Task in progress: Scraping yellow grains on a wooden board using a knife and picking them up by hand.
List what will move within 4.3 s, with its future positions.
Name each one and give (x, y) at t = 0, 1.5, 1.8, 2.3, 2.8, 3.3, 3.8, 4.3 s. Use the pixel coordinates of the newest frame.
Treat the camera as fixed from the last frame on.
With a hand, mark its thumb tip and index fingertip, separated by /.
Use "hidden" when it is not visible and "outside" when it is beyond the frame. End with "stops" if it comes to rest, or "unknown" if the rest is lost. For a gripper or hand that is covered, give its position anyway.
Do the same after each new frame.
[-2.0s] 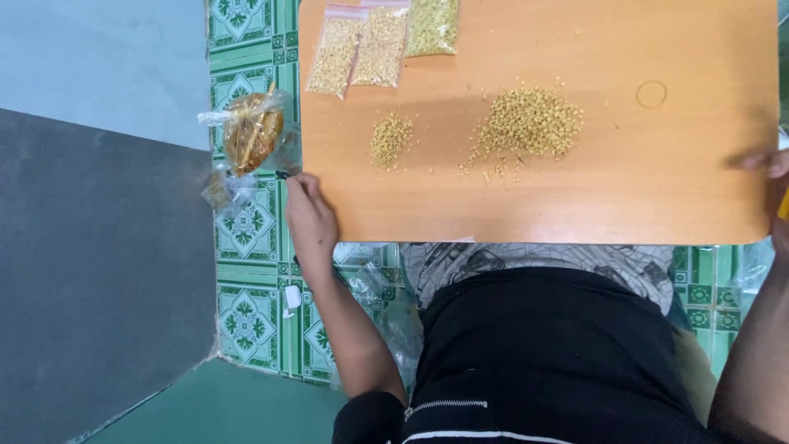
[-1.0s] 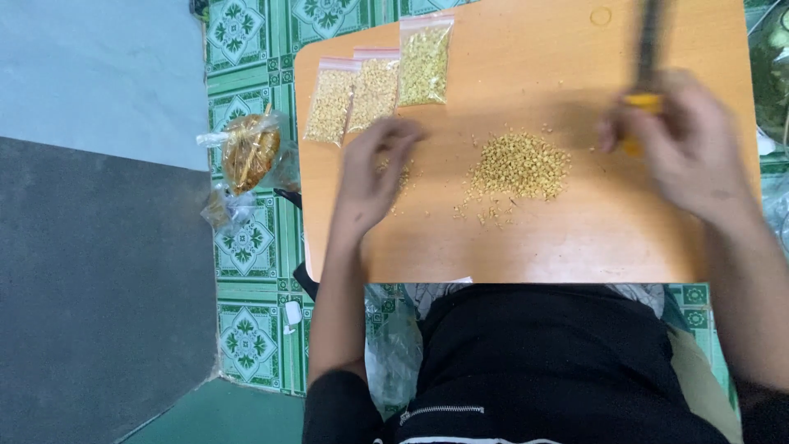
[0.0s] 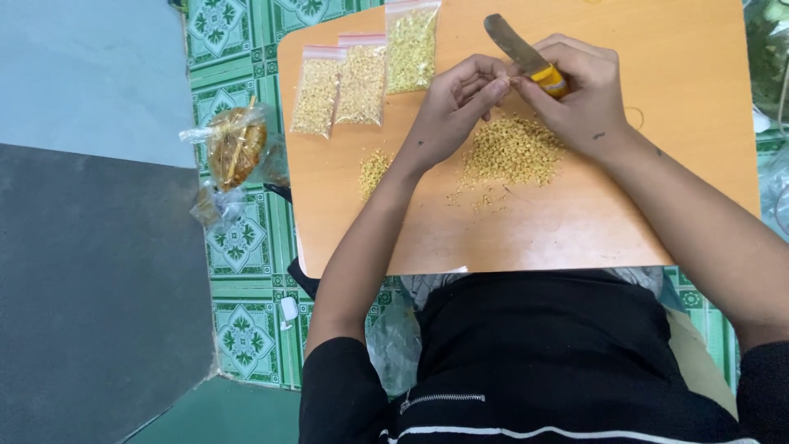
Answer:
knife with yellow handle: (533, 63) (501, 99) (504, 94) (518, 70) (539, 38) (501, 86) (505, 84) (508, 82)
left hand: (505, 89)/(508, 83) (503, 98)/(502, 87) (496, 89)/(498, 84) (479, 78)/(476, 69) (437, 52)/(439, 46) (490, 78)/(492, 65) (492, 86)/(494, 75) (486, 78)/(484, 65)
right hand: (512, 81)/(514, 73) (509, 103)/(508, 66) (514, 96)/(511, 61) (527, 75)/(532, 35) (546, 44)/(553, 3) (510, 91)/(511, 51) (514, 88)/(517, 50) (517, 82)/(519, 48)

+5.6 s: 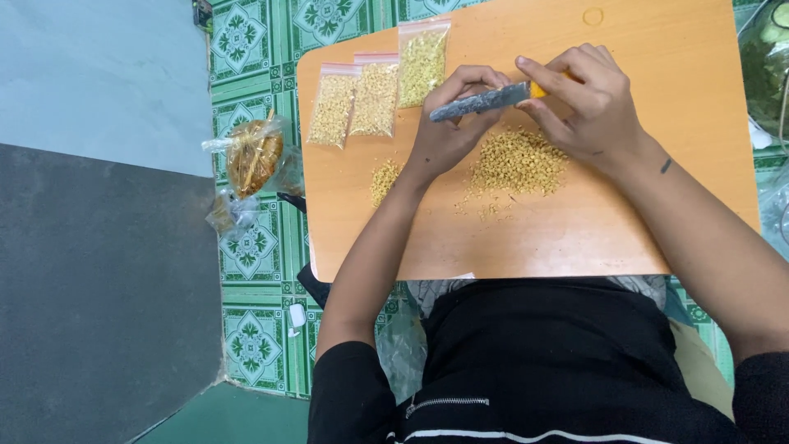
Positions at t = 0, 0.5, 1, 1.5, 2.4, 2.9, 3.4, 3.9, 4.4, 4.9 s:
knife with yellow handle: (507, 95) (506, 95) (506, 95) (505, 93) (500, 87) (513, 70) (544, 36) (555, 40) (535, 39) (518, 69)
left hand: (506, 113)/(500, 83) (511, 112)/(500, 84) (512, 113)/(503, 84) (511, 109)/(499, 77) (493, 94)/(490, 81) (381, 52)/(379, 37) (382, 177)/(371, 175) (432, 154)/(438, 148) (464, 139)/(459, 141) (487, 124)/(490, 125)
right hand: (517, 98)/(520, 66) (516, 100)/(516, 64) (518, 97)/(517, 65) (518, 94)/(518, 63) (518, 85)/(518, 58) (528, 65)/(531, 41) (556, 47)/(562, 31) (551, 48)/(554, 33) (552, 52)/(556, 23) (533, 75)/(525, 51)

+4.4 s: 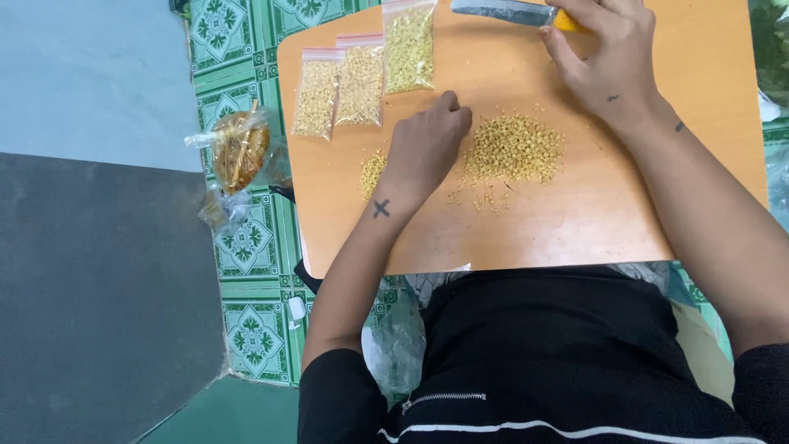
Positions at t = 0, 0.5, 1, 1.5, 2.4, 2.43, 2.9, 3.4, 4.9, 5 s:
knife with yellow handle: (528, 14) (511, 48) (533, 98) (551, 63) (525, 94) (524, 93) (532, 89) (527, 92) (561, 77) (562, 77)
left hand: (457, 124)/(452, 127) (479, 108)/(482, 109) (488, 96)/(493, 113) (480, 86)/(486, 106) (492, 94)/(497, 90) (491, 93)/(496, 90) (410, 144)/(402, 138) (377, 162)/(366, 162) (497, 95)/(506, 87) (499, 96)/(505, 87)
right hand: (547, 28)/outside (527, 54)/(517, 27) (503, 106)/(493, 88) (512, 87)/(515, 82) (505, 92)/(505, 80) (504, 92)/(505, 80) (502, 89)/(504, 80) (503, 94)/(503, 83) (515, 89)/(512, 87) (513, 88)/(513, 85)

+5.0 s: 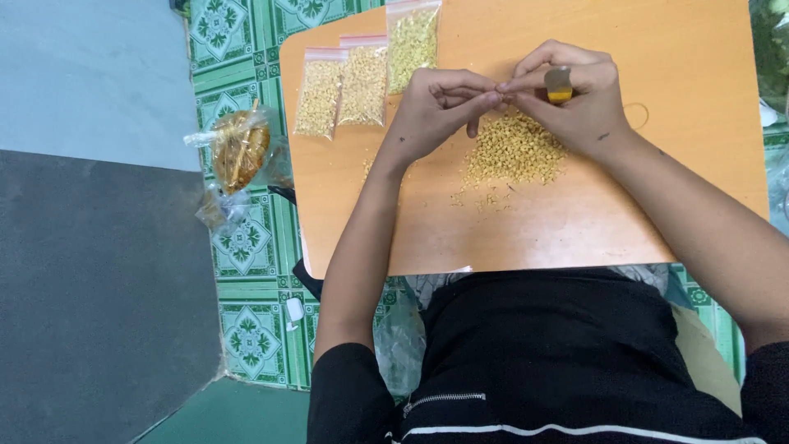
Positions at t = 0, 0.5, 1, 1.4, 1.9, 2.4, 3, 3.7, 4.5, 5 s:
knife with yellow handle: (558, 84) (545, 100) (537, 109) (502, 110) (500, 101) (502, 96) (501, 96) (561, 68) (545, 112) (539, 117)
right hand: (509, 95)/(510, 91) (505, 95)/(507, 87) (498, 99)/(505, 83) (498, 111)/(502, 66) (498, 105)/(502, 60) (503, 103)/(505, 56) (501, 103)/(504, 57) (517, 81)/(515, 64) (505, 93)/(514, 81) (508, 97)/(511, 77)

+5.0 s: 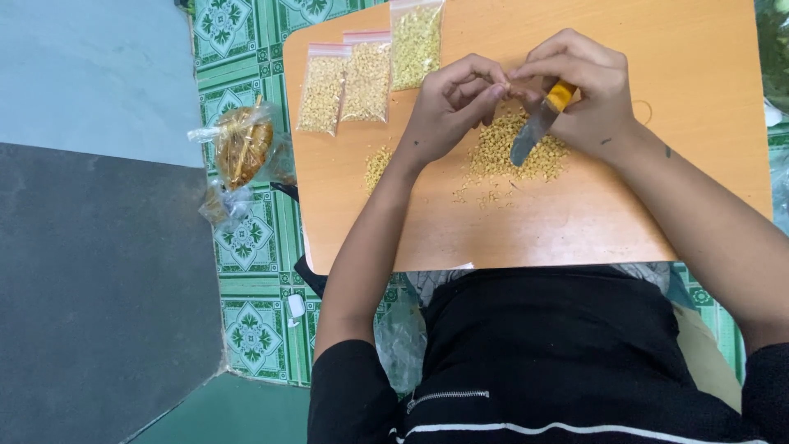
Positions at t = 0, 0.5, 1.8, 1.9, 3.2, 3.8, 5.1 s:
knife with yellow handle: (544, 115) (506, 106) (506, 97) (506, 97) (566, 67) (532, 118) (428, 118)
left hand: (502, 92)/(504, 88) (502, 92)/(502, 85) (499, 100)/(497, 78) (498, 102)/(500, 84) (491, 79)/(496, 72) (502, 87)/(509, 84) (297, 67)/(290, 54)
right hand: (512, 94)/(516, 74) (504, 109)/(514, 76) (500, 105)/(518, 67) (500, 105)/(516, 67) (516, 82)/(526, 48) (505, 93)/(516, 76) (410, 130)/(392, 119)

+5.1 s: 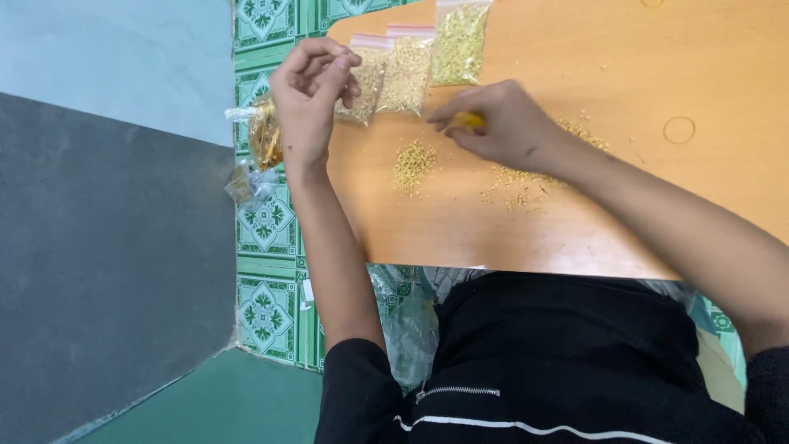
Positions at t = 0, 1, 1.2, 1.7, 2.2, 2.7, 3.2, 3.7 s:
knife with yellow handle: (466, 120) (595, 113) (581, 122) (573, 125) (573, 129) (552, 105) stops
left hand: (347, 62)/(343, 49) (551, 83)/(559, 79) (544, 86)/(551, 84) (547, 88)/(554, 86) (546, 94)/(550, 91) stops
right hand: (447, 130)/(431, 118) (557, 85)/(566, 72) (551, 87)/(558, 77) (554, 90)/(563, 75) (550, 101)/(562, 85) (547, 124)/(568, 71) (545, 115)/(561, 77) (551, 109)/(562, 71)

